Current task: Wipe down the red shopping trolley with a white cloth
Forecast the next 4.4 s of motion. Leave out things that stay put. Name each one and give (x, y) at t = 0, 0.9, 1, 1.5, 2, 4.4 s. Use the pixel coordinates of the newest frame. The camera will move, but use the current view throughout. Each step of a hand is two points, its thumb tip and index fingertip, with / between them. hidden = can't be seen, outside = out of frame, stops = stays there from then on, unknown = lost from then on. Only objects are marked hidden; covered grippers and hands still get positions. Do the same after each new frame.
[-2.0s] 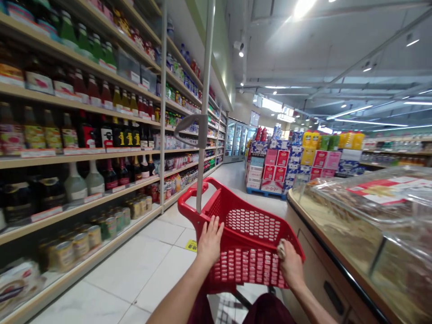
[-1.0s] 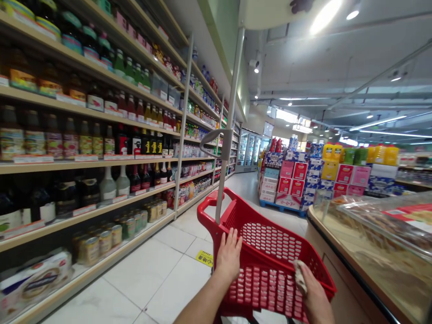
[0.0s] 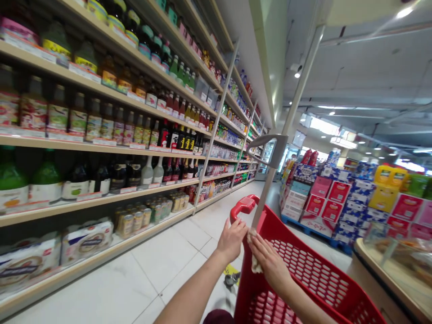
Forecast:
red shopping trolley: (294, 274) (303, 282) (301, 282) (302, 281) (302, 274) (309, 290)
white cloth: (254, 252) (272, 265) (272, 263) (290, 308) (321, 306) hidden
left hand: (241, 237)/(250, 228) (251, 238)/(259, 227) (260, 246)/(269, 236) (268, 263)/(275, 252) (287, 276)/(295, 266) (266, 267)/(270, 251)
right hand: (262, 254)/(248, 241) (281, 282)/(267, 260) (283, 283)/(269, 261) (300, 311)/(282, 289) outside/(315, 301) unknown

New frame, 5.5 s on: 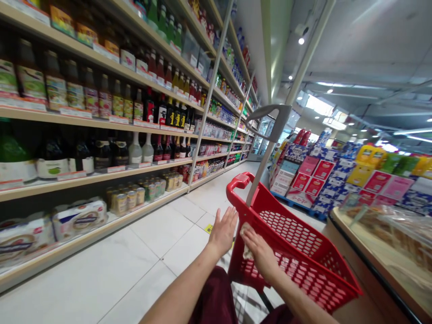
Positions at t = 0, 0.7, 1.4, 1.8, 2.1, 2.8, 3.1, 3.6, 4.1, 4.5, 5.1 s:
red shopping trolley: (287, 248) (289, 240) (290, 238) (288, 237) (289, 239) (289, 241) (286, 240) (293, 246) (294, 244) (292, 249) (298, 246)
white cloth: (246, 241) (286, 258) (308, 278) (319, 290) (335, 305) (357, 286) (286, 249) (270, 235) (251, 212) (265, 224) (267, 228)
left hand: (231, 227)/(237, 212) (264, 244)/(273, 230) (289, 257)/(298, 245) (293, 268)/(301, 253) (295, 269)/(305, 253) (265, 239)/(272, 223) (259, 235)/(266, 219) (255, 232)/(260, 213) (235, 211)/(239, 193) (235, 215)/(242, 196) (253, 223)/(262, 208)
right hand: (257, 239)/(242, 226) (295, 266)/(281, 249) (316, 284)/(303, 266) (330, 296)/(314, 276) (349, 313)/(329, 286) (362, 296)/(350, 269) (301, 260)/(289, 239) (281, 245)/(269, 225) (257, 218)/(252, 203) (273, 229)/(264, 213) (278, 235)/(270, 219)

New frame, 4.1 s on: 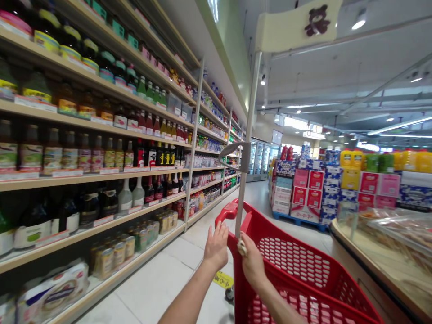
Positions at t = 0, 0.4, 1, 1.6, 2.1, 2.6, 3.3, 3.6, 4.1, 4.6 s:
white cloth: (242, 248) (259, 259) (263, 264) (300, 290) (297, 288) (276, 276) (310, 286) (266, 267) (245, 257) (244, 243)
left hand: (225, 250)/(227, 228) (225, 254)/(231, 230) (244, 261)/(251, 241) (248, 267)/(255, 246) (249, 272)/(254, 247) (246, 271)/(252, 247) (250, 275)/(255, 248) (248, 270)/(256, 249) (218, 251)/(228, 230) (219, 249)/(229, 231)
right hand: (249, 254)/(241, 237) (267, 264)/(256, 246) (275, 270)/(264, 251) (315, 296)/(298, 272) (309, 294)/(293, 270) (291, 285)/(276, 262) (316, 294)/(299, 267) (278, 279)/(263, 254) (247, 260)/(236, 244) (246, 244)/(236, 237)

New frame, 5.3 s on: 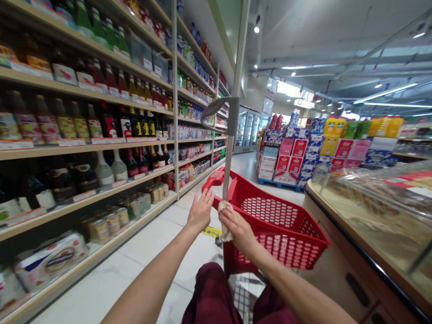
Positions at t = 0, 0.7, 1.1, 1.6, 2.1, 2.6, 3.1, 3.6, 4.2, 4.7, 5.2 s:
white cloth: (225, 221) (245, 230) (265, 233) (279, 248) (291, 245) (308, 251) (319, 264) (323, 240) (262, 223) (240, 212) (252, 221)
left hand: (205, 211)/(214, 195) (225, 218)/(233, 201) (236, 222)/(242, 207) (246, 229)/(250, 214) (252, 232)/(259, 217) (267, 239)/(274, 223) (270, 241)/(279, 225) (253, 231)/(259, 214) (231, 225)/(238, 210) (211, 210)/(215, 193) (212, 213)/(216, 196)
right hand: (228, 229)/(220, 221) (250, 234)/(241, 226) (271, 242)/(262, 231) (282, 250)/(270, 241) (298, 252)/(287, 239) (313, 261)/(300, 248) (328, 271)/(313, 250) (325, 248)/(316, 231) (272, 228)/(260, 215) (247, 217)/(237, 202) (262, 225)/(253, 212)

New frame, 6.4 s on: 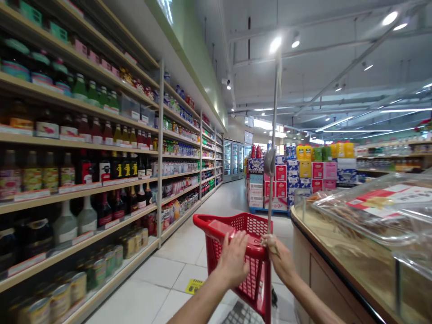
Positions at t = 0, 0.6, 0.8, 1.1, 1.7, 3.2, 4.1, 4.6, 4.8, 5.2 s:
red shopping trolley: (238, 252) (240, 256) (239, 257) (233, 258) (234, 257) (234, 260) (237, 260) (237, 260) (237, 261) (234, 257)
white cloth: (269, 243) (273, 240) (254, 244) (246, 241) (228, 239) (246, 250) (229, 247) (233, 242) (271, 257) (282, 257)
left hand: (245, 260)/(246, 233) (234, 262)/(240, 237) (235, 267)/(240, 238) (242, 240)/(243, 224) (224, 243)/(230, 232) (239, 247)/(246, 238) (219, 247)/(228, 237) (229, 240)/(236, 232) (265, 252)/(271, 247) (277, 252)/(281, 247)
right hand: (270, 240)/(262, 240) (273, 239)/(267, 239) (258, 241)/(250, 234) (247, 245)/(244, 223) (254, 243)/(250, 237) (254, 246)/(252, 231) (256, 249)/(253, 233) (274, 239)/(270, 230) (281, 236)/(278, 224) (287, 235)/(285, 222)

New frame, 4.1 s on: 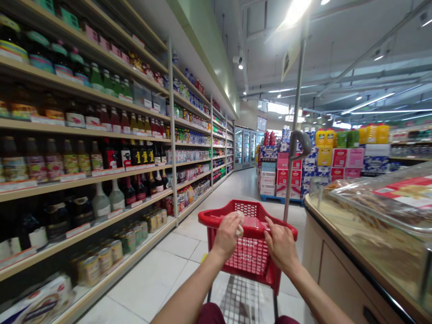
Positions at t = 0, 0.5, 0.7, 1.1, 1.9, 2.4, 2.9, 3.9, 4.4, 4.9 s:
white cloth: (239, 228) (243, 223) (280, 239) (292, 240) (237, 224) (239, 230) (223, 221) (229, 224) (230, 225) (211, 218)
left hand: (230, 227)/(238, 218) (239, 222)/(246, 215) (275, 234)/(281, 229) (287, 235)/(292, 231) (235, 226)/(242, 217) (227, 227)/(235, 219) (217, 224)/(225, 216) (220, 225)/(226, 216) (223, 230)/(231, 221) (215, 222)/(221, 213)
right hand: (266, 231)/(263, 217) (285, 223)/(280, 215) (292, 221)/(289, 209) (299, 220)/(297, 208) (269, 220)/(267, 211) (259, 222)/(256, 211) (261, 228)/(257, 216) (264, 230)/(261, 220) (264, 232)/(260, 222) (265, 231)/(263, 219)

